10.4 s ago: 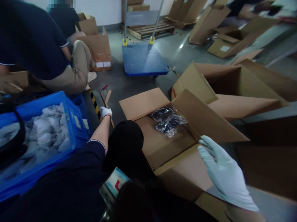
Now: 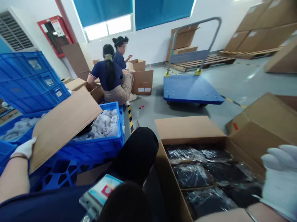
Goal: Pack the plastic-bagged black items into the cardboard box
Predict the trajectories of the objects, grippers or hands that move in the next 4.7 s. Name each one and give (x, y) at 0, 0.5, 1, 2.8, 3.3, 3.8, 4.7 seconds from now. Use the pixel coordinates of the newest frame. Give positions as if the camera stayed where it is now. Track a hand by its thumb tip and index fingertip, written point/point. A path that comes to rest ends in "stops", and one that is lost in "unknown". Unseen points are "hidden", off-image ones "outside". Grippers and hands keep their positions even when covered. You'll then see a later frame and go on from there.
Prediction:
cardboard divider strips: (211, 184) (211, 184) (204, 185) hidden (145, 124) stops
bagged black item: (209, 202) (209, 202) (209, 202) (205, 202) (213, 164) (213, 170) (204, 154)

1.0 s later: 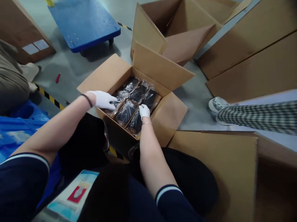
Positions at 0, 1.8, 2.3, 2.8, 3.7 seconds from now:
cardboard divider strips: (132, 114) hidden (67, 106) stops
bagged black item: (136, 122) (137, 120) (125, 103) (122, 117) (109, 110)
right hand: (140, 106)/(140, 105) (135, 118)/(147, 113) (133, 102)/(134, 94) (129, 101)/(123, 96) (124, 95)/(122, 90)

